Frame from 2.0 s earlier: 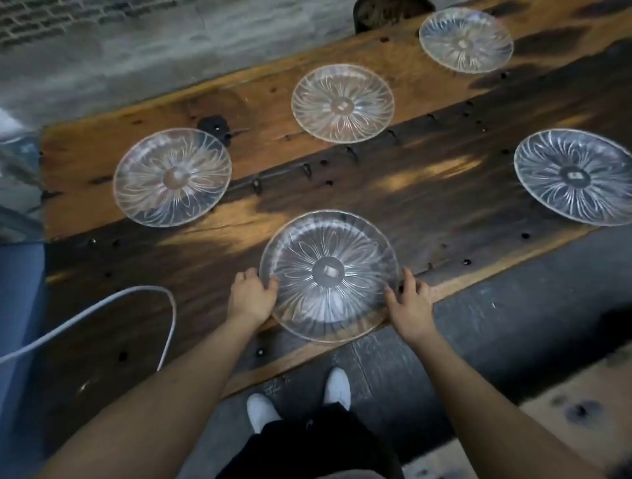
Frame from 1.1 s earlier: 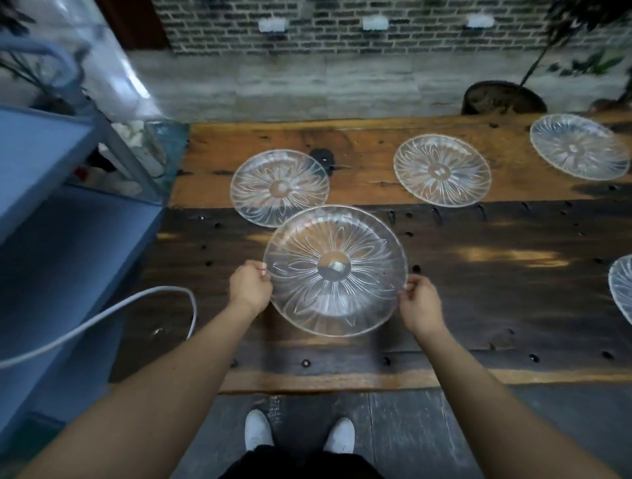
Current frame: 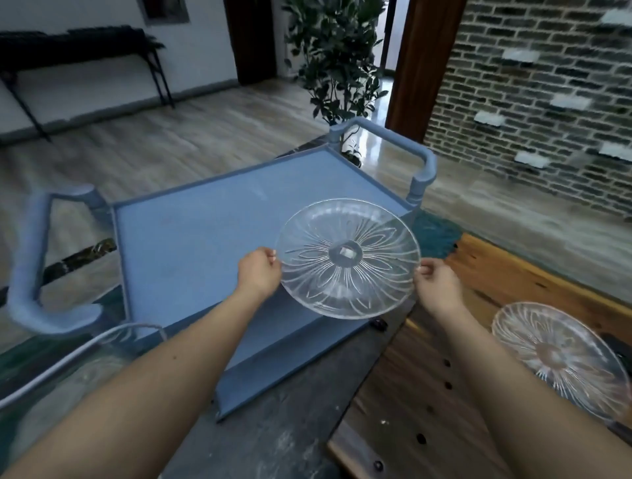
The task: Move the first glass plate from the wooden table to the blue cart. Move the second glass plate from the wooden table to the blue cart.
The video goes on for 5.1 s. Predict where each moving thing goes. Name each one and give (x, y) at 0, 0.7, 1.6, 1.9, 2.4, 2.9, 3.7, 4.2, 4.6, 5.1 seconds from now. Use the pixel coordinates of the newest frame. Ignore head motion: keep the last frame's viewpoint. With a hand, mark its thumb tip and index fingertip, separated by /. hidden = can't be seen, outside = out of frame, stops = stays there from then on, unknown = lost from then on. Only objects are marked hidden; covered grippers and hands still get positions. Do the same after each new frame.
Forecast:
clear glass plate with flower pattern: (347, 256) (300, 235) (263, 212) (262, 212) (265, 214) stops
left hand: (272, 260)/(271, 256) (225, 249)/(223, 247) (208, 224)/(208, 223) (210, 222)/(209, 222) (216, 225)/(215, 226) (215, 217)/(209, 221) (379, 231)/(370, 220) (513, 304)/(496, 278) (524, 323)/(508, 307) (512, 338)/(496, 332)
right hand: (420, 273)/(419, 267) (375, 235)/(369, 234) (314, 210)/(314, 208) (312, 212)/(313, 209) (314, 212)/(315, 210) (308, 215)/(318, 207) (477, 265)/(504, 253) outside outside outside

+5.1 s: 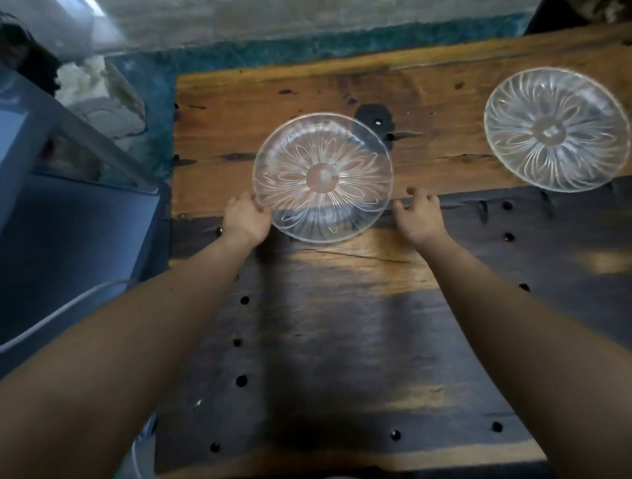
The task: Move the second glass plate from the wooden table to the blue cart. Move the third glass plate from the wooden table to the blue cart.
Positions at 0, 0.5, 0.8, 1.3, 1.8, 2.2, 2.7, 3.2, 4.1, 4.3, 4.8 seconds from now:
clear glass plate with flower pattern: (322, 178) (323, 175) (308, 166) (139, 109) outside outside outside outside outside stops
left hand: (264, 203)/(253, 203) (262, 204)/(265, 207) (242, 198)/(243, 192) (59, 170)/(60, 170) outside outside outside outside outside (35, 183)/(26, 146) (462, 171)/(421, 114)
right hand: (397, 200)/(411, 191) (389, 199)/(392, 194) (379, 187)/(384, 184) (267, 121)/(276, 111) outside outside outside outside (7, 183)/(43, 123) (196, 182)/(238, 121) outside

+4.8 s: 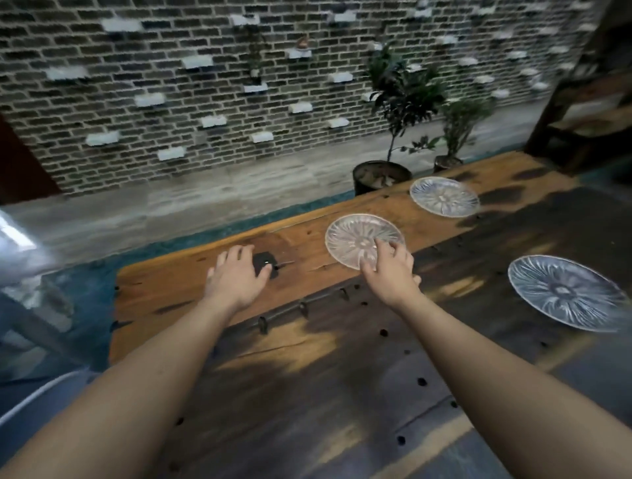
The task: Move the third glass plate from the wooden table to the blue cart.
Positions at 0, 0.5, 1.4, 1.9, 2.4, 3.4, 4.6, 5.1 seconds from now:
clear glass plate with flower pattern: (363, 242) (363, 242) (363, 242) (364, 242) (360, 238) (130, 286) outside outside
left hand: (270, 263)/(252, 247) (345, 252)/(326, 240) (348, 257)/(332, 259) (337, 255)/(326, 259) (331, 254)/(326, 258) (33, 365)/(48, 373) outside outside
right hand: (364, 259)/(374, 241) (439, 245)/(452, 233) (411, 255)/(417, 252) (402, 251)/(405, 253) (403, 245)/(401, 248) (221, 263)/(223, 266) outside outside

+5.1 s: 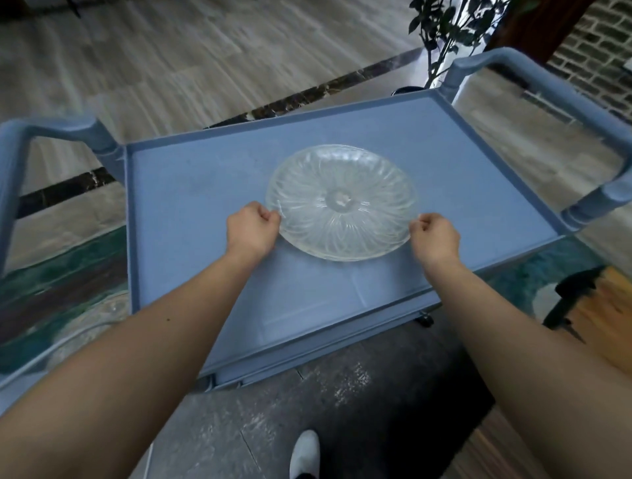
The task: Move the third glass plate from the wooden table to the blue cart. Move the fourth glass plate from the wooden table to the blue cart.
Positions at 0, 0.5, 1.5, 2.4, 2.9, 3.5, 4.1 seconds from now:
left hand: (272, 211)/(269, 222) (280, 208)/(263, 209) outside unknown

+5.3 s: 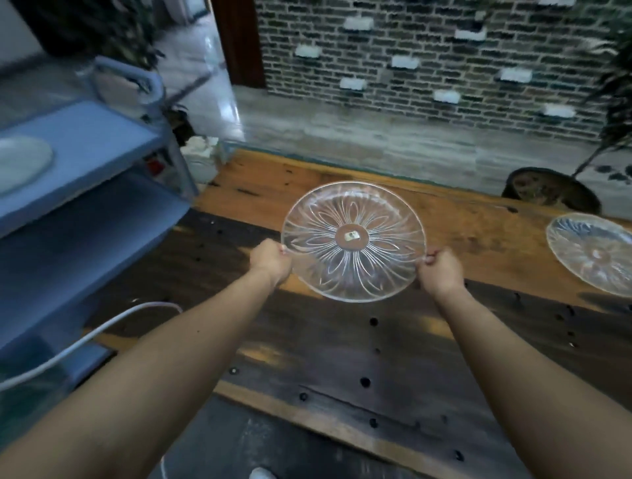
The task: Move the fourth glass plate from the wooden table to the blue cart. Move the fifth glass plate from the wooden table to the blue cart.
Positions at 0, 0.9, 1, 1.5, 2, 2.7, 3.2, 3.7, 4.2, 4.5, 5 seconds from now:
clear glass plate with flower pattern: (353, 239) (55, 228) (40, 226) outside outside outside outside outside outside hidden hidden
left hand: (286, 257)/(288, 258) outside outside outside outside outside outside (4, 142)/(9, 141) (122, 156)/(130, 151) (197, 191)/(205, 182) (320, 254)/(323, 237)
right hand: (425, 263)/(423, 266) (125, 206)/(124, 214) (109, 204)/(110, 213) (45, 172)/(51, 179) (14, 156)/(27, 152) (37, 162)/(43, 164) (21, 147)/(46, 146) (71, 134)/(97, 121) (174, 175)/(206, 165) (251, 228)/(285, 221) (372, 317)/(415, 316)

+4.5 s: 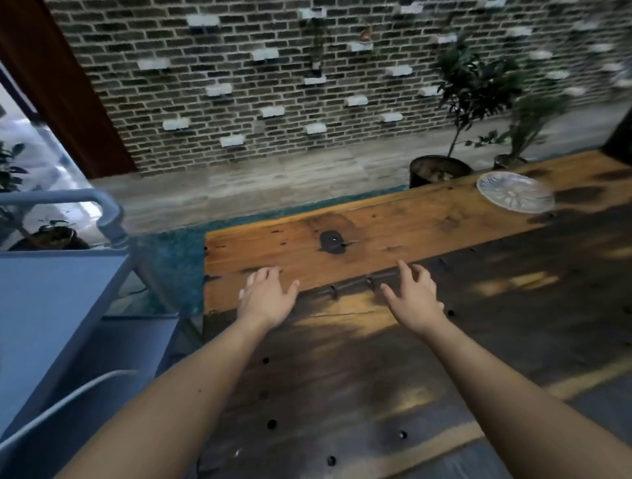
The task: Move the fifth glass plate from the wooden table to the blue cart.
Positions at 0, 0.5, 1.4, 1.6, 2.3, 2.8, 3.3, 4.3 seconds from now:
clear glass plate with flower pattern: (515, 192) (515, 192) (515, 192) (515, 192) (515, 192) (515, 193) (513, 196) (449, 178)
left hand: (297, 279)/(280, 269) (440, 274)/(416, 262) (494, 230)/(472, 228) (500, 218)/(479, 218) (516, 204)/(497, 209) (502, 199)/(489, 203) (501, 205)/(503, 202) (454, 199)/(457, 201)
right hand: (383, 282)/(399, 261) (527, 293)/(544, 276) (566, 237)/(576, 230) (568, 224)/(576, 218) (562, 206)/(563, 208) (555, 208)/(557, 210) (548, 210)/(548, 214) (503, 185)/(499, 184)

